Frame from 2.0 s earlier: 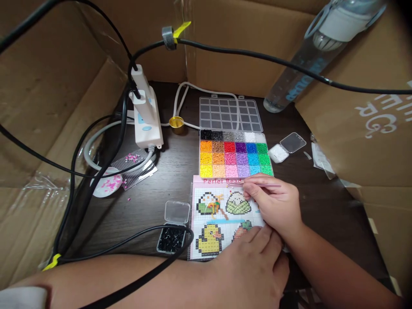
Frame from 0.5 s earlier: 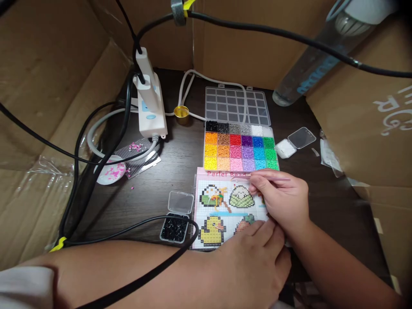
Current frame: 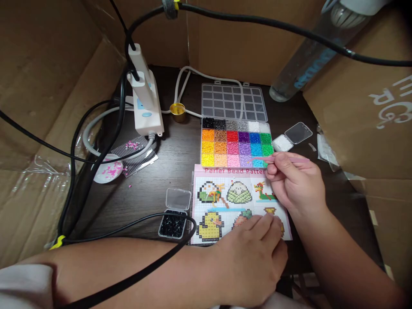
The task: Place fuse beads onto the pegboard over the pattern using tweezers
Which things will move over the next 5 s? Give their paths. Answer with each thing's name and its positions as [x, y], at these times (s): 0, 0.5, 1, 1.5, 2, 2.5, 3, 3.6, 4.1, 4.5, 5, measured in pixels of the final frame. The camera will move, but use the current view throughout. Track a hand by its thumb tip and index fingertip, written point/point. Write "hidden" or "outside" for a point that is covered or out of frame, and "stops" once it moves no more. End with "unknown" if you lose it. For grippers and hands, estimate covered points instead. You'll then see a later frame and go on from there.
pink tweezers: [278, 159] [278, 159] [276, 159] [276, 159] [276, 159] [275, 160] [275, 159] [270, 163] [245, 182] stops
right hand: [274, 155]/[273, 158] [275, 154]/[273, 157] [273, 153]/[270, 157] [272, 155]/[272, 157] [272, 154]/[271, 157] [272, 154]/[271, 158] [272, 155]/[271, 158] [268, 158]/[267, 160] [233, 183]/[234, 186] [230, 186]/[231, 188] [229, 188]/[230, 189]

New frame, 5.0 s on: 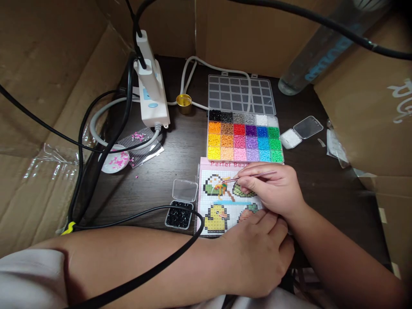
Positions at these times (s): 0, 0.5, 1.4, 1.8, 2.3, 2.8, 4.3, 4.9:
pink tweezers: [250, 175] [296, 150] [249, 167] [244, 169] [244, 169] [244, 169] [304, 141] [312, 124]
right hand: [236, 180]/[238, 181] [296, 145]/[291, 148] [239, 164]/[241, 168] [232, 168]/[233, 169] [232, 168]/[233, 169] [232, 168]/[234, 169] [298, 133]/[295, 136] [298, 119]/[294, 122]

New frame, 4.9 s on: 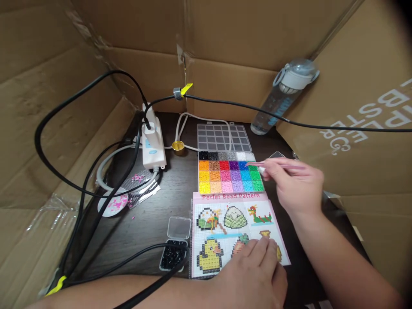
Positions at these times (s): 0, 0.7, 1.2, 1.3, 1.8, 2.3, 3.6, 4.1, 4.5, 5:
pink tweezers: [274, 166] [226, 176] [224, 176] [224, 177] [224, 176] [224, 176] [278, 185] [271, 188] [267, 189] [242, 202]
left hand: [286, 306]/[278, 266] [287, 285]/[277, 269] [287, 285]/[279, 267] [286, 285]/[279, 269] [286, 291]/[280, 269] [287, 295]/[280, 269] outside/[284, 270] outside/[285, 268] outside/[285, 268] outside/[284, 269]
right hand: [264, 162]/[262, 163] [216, 175]/[214, 176] [214, 176]/[214, 177] [214, 176]/[214, 177] [214, 175]/[215, 175] [214, 175]/[214, 176] [267, 179]/[264, 183] [267, 182]/[262, 185] [263, 183]/[259, 185] [233, 203]/[233, 203]

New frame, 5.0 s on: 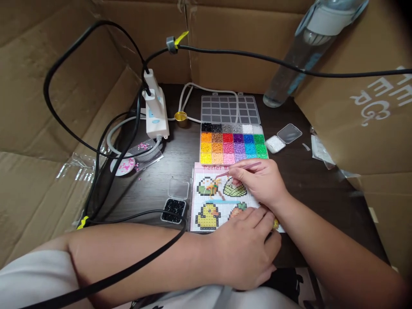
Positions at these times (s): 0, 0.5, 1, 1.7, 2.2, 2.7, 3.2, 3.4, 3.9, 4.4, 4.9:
pink tweezers: [238, 170] [238, 171] [236, 173] [250, 165] [264, 157] [262, 157] [261, 158] [260, 158] [260, 158] [260, 158] [250, 166]
right hand: [229, 170]/[229, 171] [228, 171]/[229, 171] [225, 173]/[227, 173] [244, 159]/[243, 163] [258, 151]/[256, 156] [255, 152]/[253, 158] [254, 153]/[252, 158] [255, 153]/[253, 158] [255, 153]/[254, 157] [255, 154]/[253, 158] [242, 161]/[242, 164]

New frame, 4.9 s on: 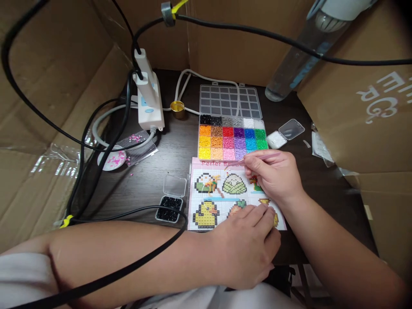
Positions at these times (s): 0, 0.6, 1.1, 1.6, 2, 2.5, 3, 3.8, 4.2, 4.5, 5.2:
pink tweezers: [250, 162] [235, 169] [234, 169] [260, 152] [276, 141] [272, 144] [272, 140] [265, 147] [243, 149] [245, 145] [222, 140]
left hand: [277, 266]/[274, 231] [278, 265]/[272, 231] [277, 264]/[272, 232] [277, 266]/[274, 232] [276, 264]/[273, 231] [277, 266]/[273, 232] [277, 266]/[273, 231] [278, 269]/[274, 232] [271, 265]/[269, 230] [271, 264]/[270, 229] [275, 252]/[268, 232]
right hand: [242, 157]/[242, 160] [224, 170]/[225, 170] [222, 172]/[224, 170] [254, 146]/[253, 150] [280, 129]/[275, 140] [274, 131]/[271, 141] [273, 136]/[271, 136] [258, 143]/[254, 143] [233, 148]/[230, 147] [236, 145]/[233, 144] [213, 140]/[211, 140]

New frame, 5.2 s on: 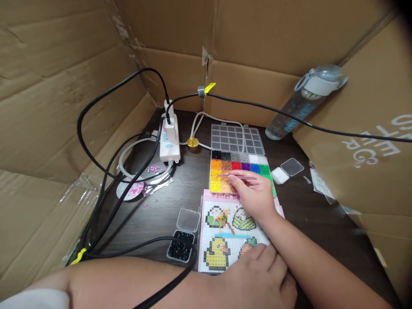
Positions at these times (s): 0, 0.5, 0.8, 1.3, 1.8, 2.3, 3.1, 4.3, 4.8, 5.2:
pink tweezers: [237, 176] [233, 176] [233, 176] [244, 176] [248, 206] [248, 205] [247, 206] [298, 170] [291, 170] [290, 170]
left hand: [297, 304]/[286, 277] [297, 303]/[286, 277] [298, 305]/[286, 275] outside/[291, 275] outside/[289, 279] outside/[290, 278] outside/[290, 278] outside/[292, 276] stops
right hand: [229, 176]/[227, 174] [226, 176]/[224, 174] [225, 176]/[223, 174] [235, 174]/[234, 173] [240, 207]/[238, 207] [239, 208]/[237, 207] [239, 209]/[237, 206] [299, 164]/[292, 167] [293, 167]/[290, 168] [292, 168]/[291, 168]

